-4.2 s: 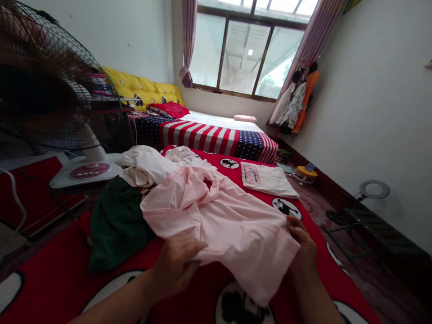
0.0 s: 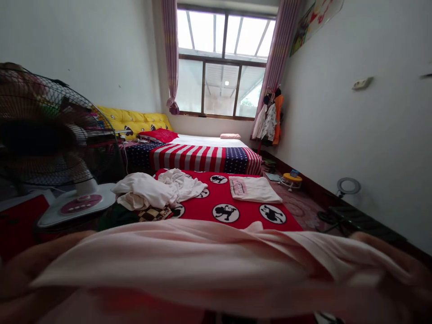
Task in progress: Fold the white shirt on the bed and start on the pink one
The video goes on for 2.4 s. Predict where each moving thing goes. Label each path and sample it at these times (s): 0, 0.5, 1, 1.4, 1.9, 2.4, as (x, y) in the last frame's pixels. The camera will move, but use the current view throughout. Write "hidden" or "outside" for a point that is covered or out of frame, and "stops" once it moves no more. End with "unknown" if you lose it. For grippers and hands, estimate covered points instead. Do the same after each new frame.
pale pink T-shirt: (216, 261) (227, 234) (236, 247) (236, 247) (235, 243) (231, 246)

